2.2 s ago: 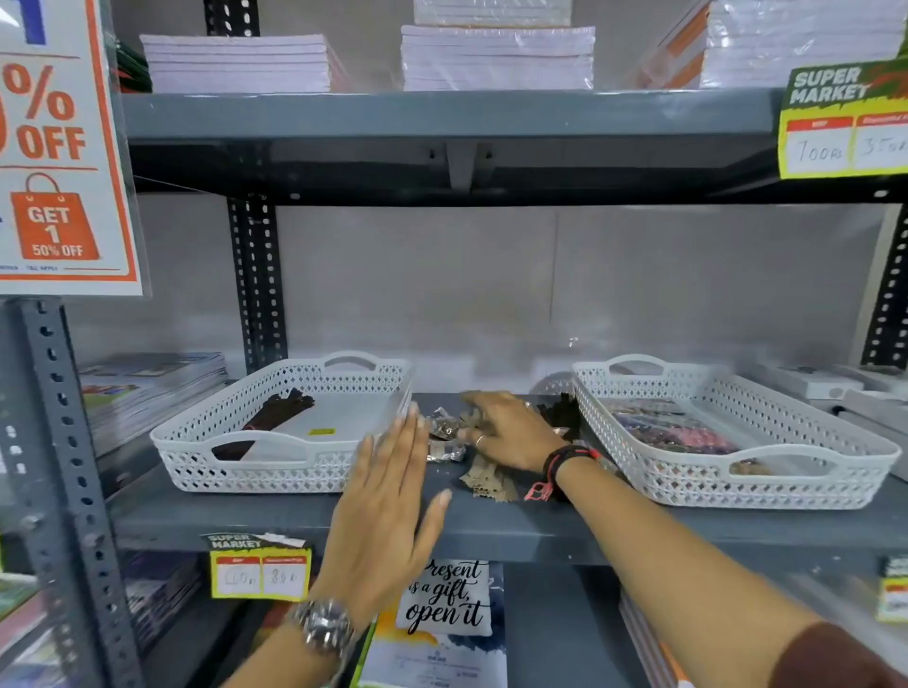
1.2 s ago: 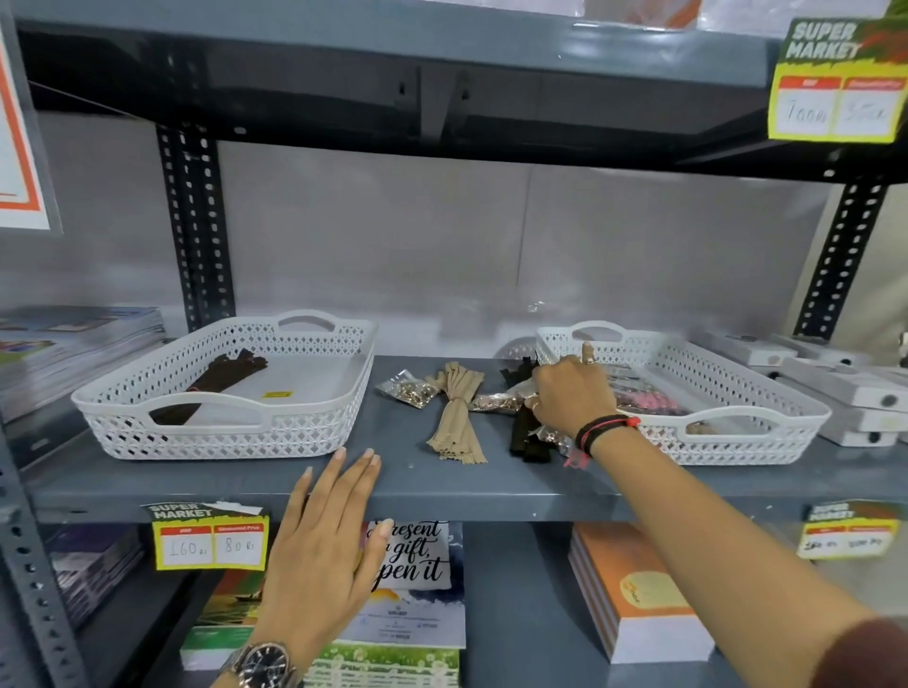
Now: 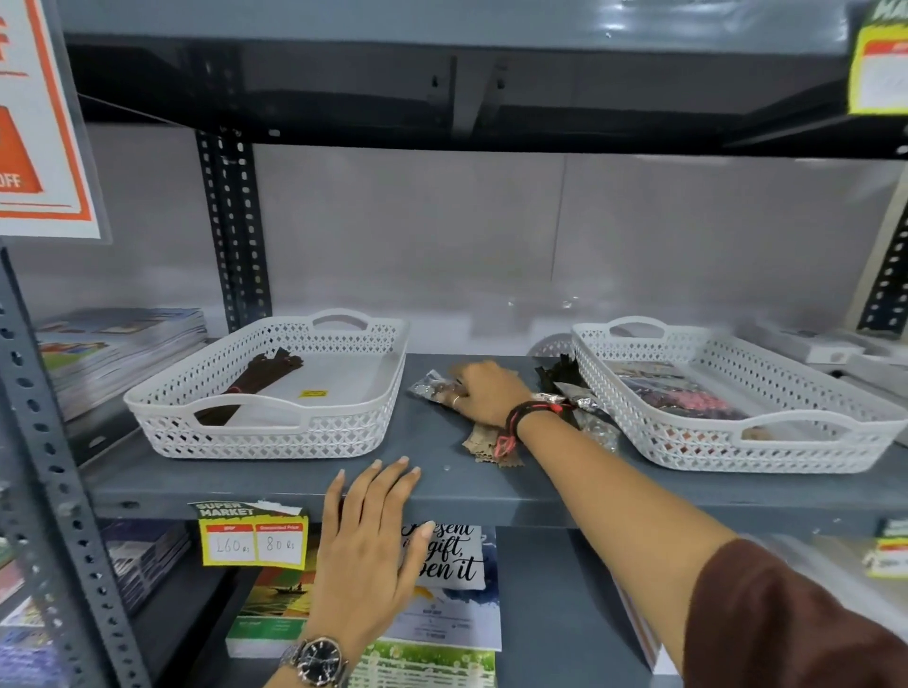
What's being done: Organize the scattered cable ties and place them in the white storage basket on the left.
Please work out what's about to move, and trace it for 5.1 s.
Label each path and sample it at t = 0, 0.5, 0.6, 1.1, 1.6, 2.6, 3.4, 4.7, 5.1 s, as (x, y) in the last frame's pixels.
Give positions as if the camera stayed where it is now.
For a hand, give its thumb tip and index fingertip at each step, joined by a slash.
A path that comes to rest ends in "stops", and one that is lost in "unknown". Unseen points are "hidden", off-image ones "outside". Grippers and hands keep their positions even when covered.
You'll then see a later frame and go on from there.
beige bundle of ties: (487, 428) (487, 428) (487, 428) (490, 420) (465, 419) (435, 407) stops
black bundle of ties: (559, 383) (559, 383) (559, 383) (559, 383) (559, 383) (561, 431) (546, 369) (441, 412) (440, 381)
clear packet of gold beads: (436, 389) (488, 361) (522, 352) (519, 367) (516, 381) stops
left hand: (423, 520)/(412, 472) (418, 520)/(412, 473) (416, 521)/(412, 473) (415, 522)/(409, 474) (417, 524)/(411, 475) (419, 525)/(410, 474) (415, 531)/(409, 476) (345, 524)/(338, 468) (271, 531)/(268, 473)
right hand: (446, 397)/(459, 393) (524, 356)/(508, 353) (563, 353)/(545, 350) (491, 393)/(487, 389) (468, 391)/(468, 381) (565, 377)/(558, 373) (556, 343)/(561, 346) (413, 394)/(436, 397) (417, 333)/(436, 327)

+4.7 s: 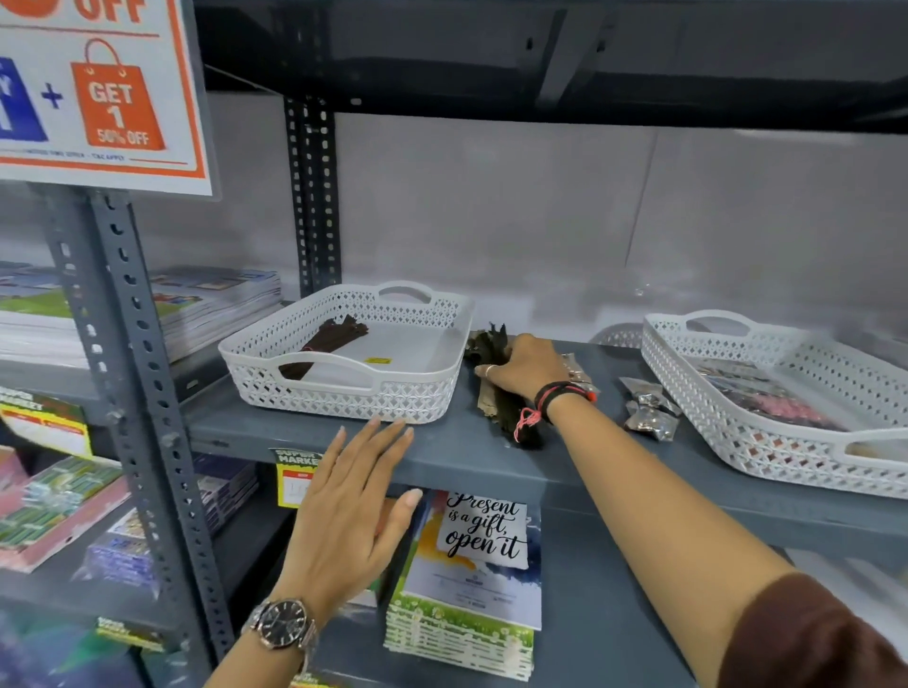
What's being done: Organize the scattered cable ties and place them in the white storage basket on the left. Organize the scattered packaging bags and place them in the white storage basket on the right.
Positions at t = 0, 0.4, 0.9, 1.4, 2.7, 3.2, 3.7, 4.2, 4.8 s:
beige bundle of ties: (490, 390) (490, 390) hidden hidden (494, 279) (446, 347) (428, 345) stops
black bundle of ties: (505, 390) (503, 360) (384, 332) (364, 356) (382, 349) stops
clear packet of copper beads: (586, 387) (586, 387) (586, 387) (586, 387) (586, 387) (586, 387) (586, 387) (586, 387) (564, 389)
left hand: (411, 485)/(406, 432) (343, 482)/(342, 429) (291, 475)/(309, 423) (293, 466)/(312, 425) (298, 464)/(316, 427) (292, 468)/(313, 426) (292, 465)/(311, 424) (449, 503)/(454, 451) (618, 497)/(582, 460)
right hand: (478, 370)/(501, 375) (488, 309)/(507, 305) (371, 300)/(393, 296) (359, 341)/(374, 340) (478, 248)/(495, 251) (427, 331)/(448, 326) (461, 305)/(469, 303) (603, 375)/(607, 372) (584, 392)/(589, 386)

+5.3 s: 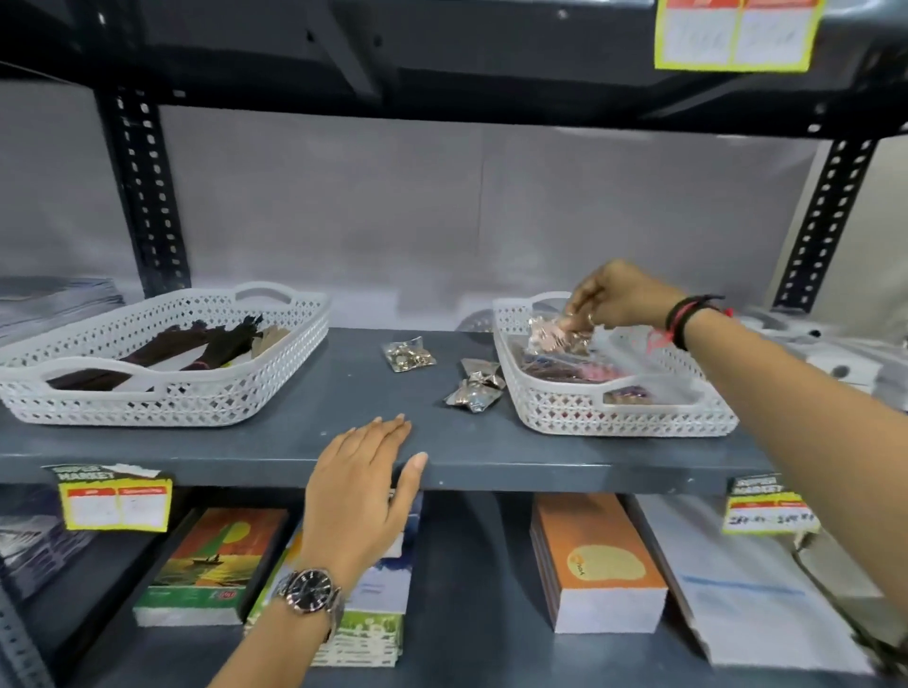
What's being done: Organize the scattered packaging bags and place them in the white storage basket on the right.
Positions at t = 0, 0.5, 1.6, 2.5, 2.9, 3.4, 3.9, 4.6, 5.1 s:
clear packet of metallic beads: (484, 372) (484, 372) (484, 372) (484, 372) (484, 372) (469, 371) (453, 373) (454, 386) (510, 285)
clear packet of copper beads: (556, 338) (571, 379) hidden (569, 384) (569, 384) hidden hidden hidden hidden
clear packet of silver beads: (472, 396) (472, 396) (465, 379) (631, 394) stops
right hand: (562, 329)/(566, 322) (580, 372)/(568, 368) (471, 356)/(460, 362) (642, 366)/(611, 379) (499, 329)/(495, 325) (447, 375)/(474, 354) (462, 367)/(433, 346) (458, 385)/(437, 376) (521, 287)/(522, 281)

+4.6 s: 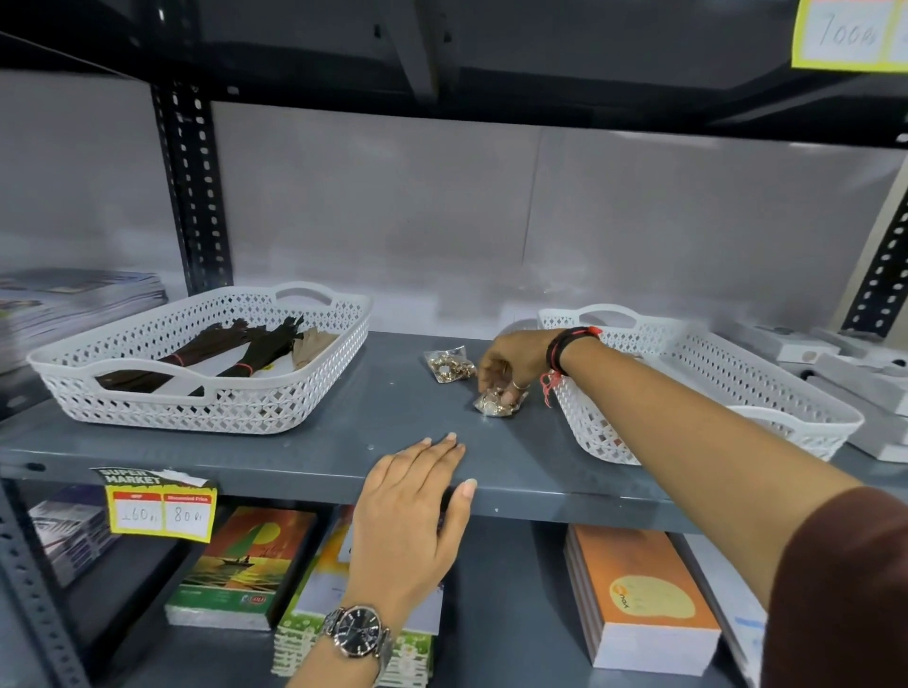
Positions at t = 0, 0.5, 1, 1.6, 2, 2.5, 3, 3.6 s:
clear packet of gold beads: (450, 365) (450, 365) (450, 365) (450, 365) (452, 364) (471, 321) (666, 355) (672, 389)
clear packet of metallic beads: (499, 400) (567, 298) (611, 393) stops
right hand: (508, 401)/(484, 390) (582, 301)/(582, 295) (617, 387)/(615, 381) (500, 311)/(493, 297) (476, 355)/(480, 353) (485, 316)/(495, 307) (667, 340)/(663, 331) (674, 384)/(665, 373)

